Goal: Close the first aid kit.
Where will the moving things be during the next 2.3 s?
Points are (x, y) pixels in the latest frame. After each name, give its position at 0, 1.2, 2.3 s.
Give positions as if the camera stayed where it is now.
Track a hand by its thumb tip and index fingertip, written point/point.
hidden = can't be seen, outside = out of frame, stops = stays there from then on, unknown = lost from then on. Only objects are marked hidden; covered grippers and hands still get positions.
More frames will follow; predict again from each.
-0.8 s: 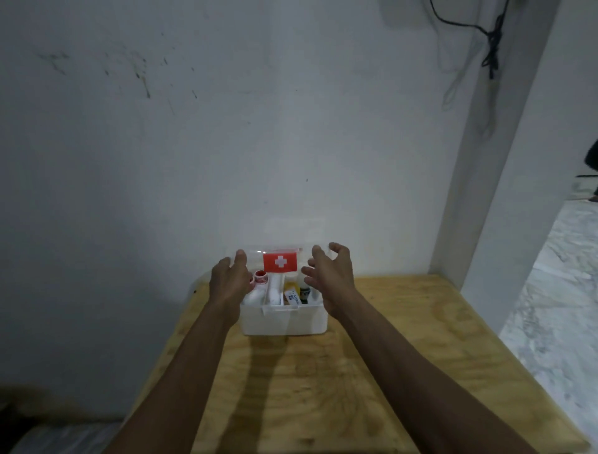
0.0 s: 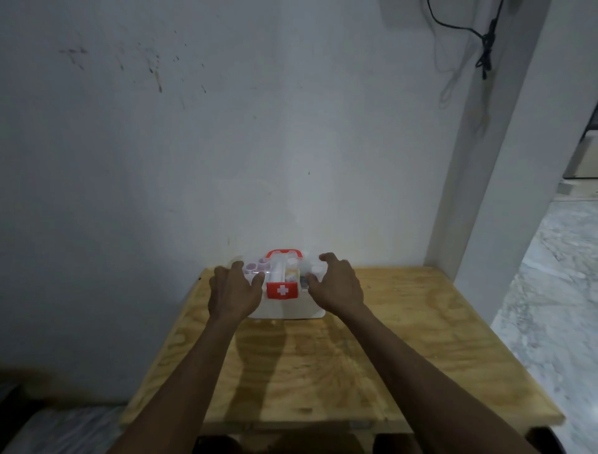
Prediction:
white first aid kit with clear lid and red latch: (283, 286) (282, 286) (283, 263)
left hand: (261, 272)/(240, 263) (273, 292)/(258, 261) (274, 266)/(262, 242)
right hand: (306, 273)/(322, 255) (290, 290)/(304, 262) (290, 263)/(300, 243)

